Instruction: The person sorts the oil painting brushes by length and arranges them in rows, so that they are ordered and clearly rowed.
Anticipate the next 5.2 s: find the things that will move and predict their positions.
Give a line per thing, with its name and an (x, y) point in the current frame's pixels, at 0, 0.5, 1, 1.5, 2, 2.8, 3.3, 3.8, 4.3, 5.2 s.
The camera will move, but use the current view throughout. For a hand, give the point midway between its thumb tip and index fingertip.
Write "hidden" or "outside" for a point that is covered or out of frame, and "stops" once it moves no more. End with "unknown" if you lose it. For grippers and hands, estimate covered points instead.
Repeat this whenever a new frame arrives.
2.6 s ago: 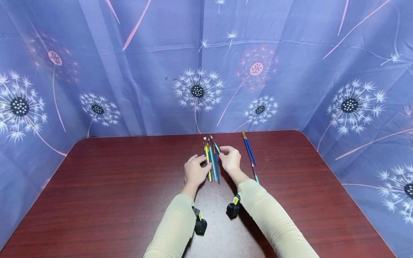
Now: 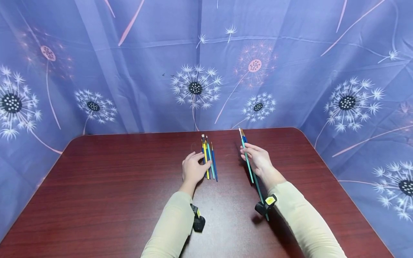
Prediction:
teal-handled paintbrush: (247, 156) (254, 158) (258, 160) (260, 166) (260, 171) (262, 180) (262, 185) (262, 185) (262, 185) (260, 181)
right hand: (246, 147) (253, 148) (259, 150) (260, 155) (261, 162) (262, 169) (261, 175) (261, 178) (262, 178) (260, 165)

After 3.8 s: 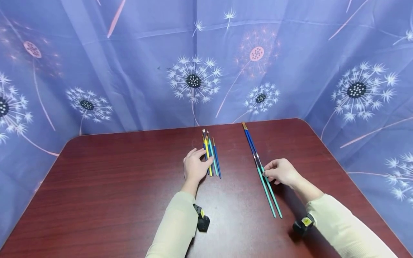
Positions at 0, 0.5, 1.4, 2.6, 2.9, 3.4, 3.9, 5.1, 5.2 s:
thin blue paintbrush: (217, 158) (217, 158) (217, 158) (217, 158) (217, 158) (217, 158) (217, 158) (215, 146) (215, 146)
right hand: (266, 173) (266, 174) (264, 160) (235, 148) (229, 146) (224, 144) (220, 142) (216, 144) (217, 144)

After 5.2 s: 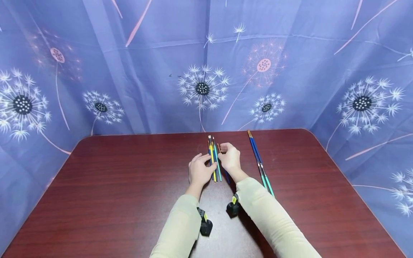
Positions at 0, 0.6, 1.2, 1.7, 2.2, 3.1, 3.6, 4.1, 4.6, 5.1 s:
thin blue paintbrush: (220, 151) (222, 150) (228, 162) (232, 161) (236, 160) (248, 159) (258, 157) (266, 152) (268, 150) (264, 148)
right hand: (222, 149) (224, 148) (226, 146) (230, 147) (234, 145) (247, 145) (255, 144) (265, 140) (266, 137) (263, 133)

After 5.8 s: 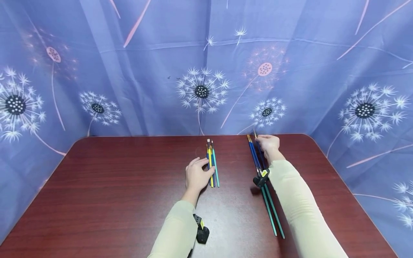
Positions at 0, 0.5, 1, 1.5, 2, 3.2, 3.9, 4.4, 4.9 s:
teal-handled paintbrush: (216, 165) (216, 165) (216, 165) (216, 165) (216, 165) (216, 165) (215, 165) (215, 164) (217, 150)
right hand: (259, 138) (257, 140) (258, 140) (252, 140) (242, 143) (220, 145) (216, 147) (216, 147) (220, 147)

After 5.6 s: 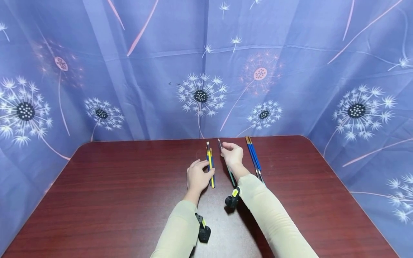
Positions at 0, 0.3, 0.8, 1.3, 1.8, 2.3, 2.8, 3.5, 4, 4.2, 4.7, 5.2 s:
teal-handled paintbrush: (228, 166) (231, 164) (238, 164) (245, 165) (255, 166) (265, 169) (271, 174) (272, 184) (274, 187) (274, 189) (274, 194) (274, 198)
right hand: (224, 147) (228, 146) (235, 146) (241, 146) (251, 146) (261, 149) (266, 154) (270, 162) (271, 165) (271, 166) (270, 170) (267, 174)

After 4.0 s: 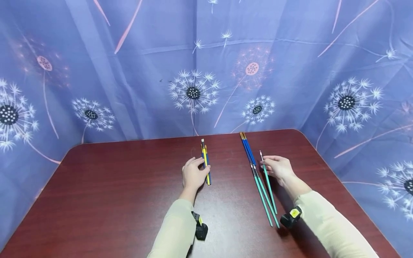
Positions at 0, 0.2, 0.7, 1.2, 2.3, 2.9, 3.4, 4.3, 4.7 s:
teal-handled paintbrush: (268, 182) (269, 184) (269, 189) (269, 193) stops
right hand: (265, 160) (266, 161) (264, 165) (262, 169) (261, 170) (255, 159) (240, 156) (221, 155) (219, 153)

